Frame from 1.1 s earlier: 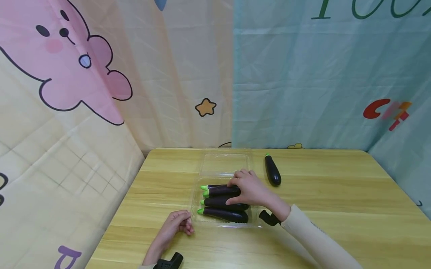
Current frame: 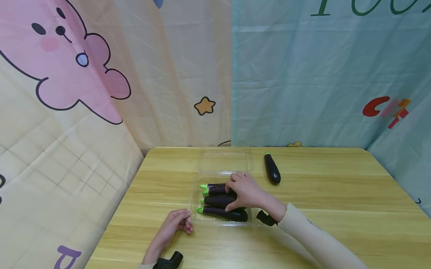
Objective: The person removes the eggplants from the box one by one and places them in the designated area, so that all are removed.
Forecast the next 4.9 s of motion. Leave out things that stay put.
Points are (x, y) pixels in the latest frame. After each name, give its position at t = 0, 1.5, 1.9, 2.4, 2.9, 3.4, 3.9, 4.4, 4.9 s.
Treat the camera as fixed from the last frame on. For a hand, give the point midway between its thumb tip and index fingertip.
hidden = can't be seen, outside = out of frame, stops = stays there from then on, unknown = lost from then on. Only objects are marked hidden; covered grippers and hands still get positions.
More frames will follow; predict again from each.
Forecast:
dark purple eggplant with green stem: (227, 201) (227, 203) (225, 199) (222, 190) (222, 179) (230, 169) (244, 162) (260, 157) (274, 152)
right hand: (226, 204) (228, 204) (226, 201) (225, 195) (224, 185) (231, 175) (243, 165) (259, 158) (273, 154)

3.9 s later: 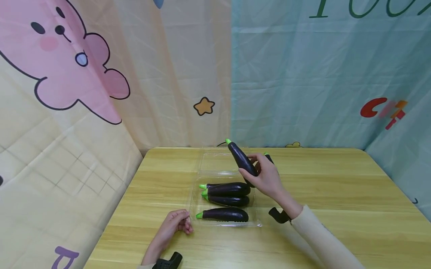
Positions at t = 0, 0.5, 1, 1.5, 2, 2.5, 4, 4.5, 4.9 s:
dark purple eggplant with green stem: (243, 162) (259, 157) (273, 152) (282, 156) (285, 163) (284, 164) (282, 166) stops
right hand: (243, 165) (258, 158) (272, 154) (282, 155) (285, 161) (285, 163) (284, 165) (281, 157) (261, 154)

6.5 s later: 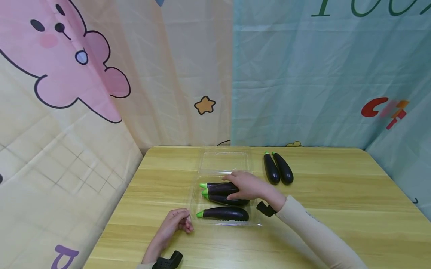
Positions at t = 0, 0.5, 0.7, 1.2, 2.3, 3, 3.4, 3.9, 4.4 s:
dark purple eggplant with green stem: (227, 188) (227, 188) (227, 189) (226, 188) (226, 176) (231, 166) (236, 161) (248, 155) (264, 151)
right hand: (223, 190) (226, 191) (226, 191) (225, 190) (223, 180) (229, 170) (235, 164) (247, 158) (263, 153)

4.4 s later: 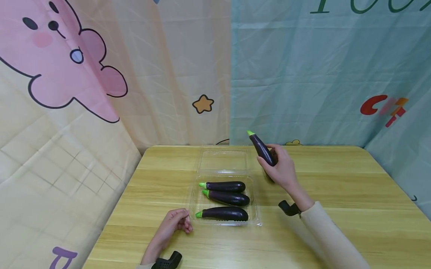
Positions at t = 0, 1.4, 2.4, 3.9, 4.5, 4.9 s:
dark purple eggplant with green stem: (263, 150) (296, 158) (294, 164) stops
right hand: (262, 152) (295, 156) (294, 162) (261, 153) (223, 183) (220, 204)

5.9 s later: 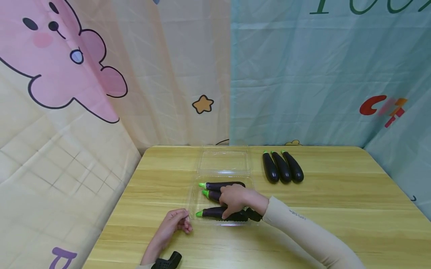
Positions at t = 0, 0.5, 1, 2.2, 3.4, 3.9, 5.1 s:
dark purple eggplant with green stem: (225, 214) (223, 211) (219, 204) (222, 178) (250, 179) (266, 180) (280, 208)
right hand: (223, 216) (222, 212) (218, 204) (219, 180) (248, 178) (265, 179) (277, 204)

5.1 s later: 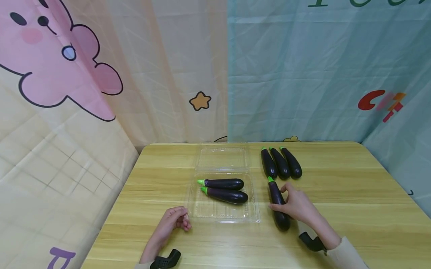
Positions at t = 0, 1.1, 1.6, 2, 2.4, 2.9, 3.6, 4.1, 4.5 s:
right hand: (275, 201) (278, 202) (279, 201) (281, 201) (281, 196) (267, 184) (229, 191) (226, 197) (227, 200)

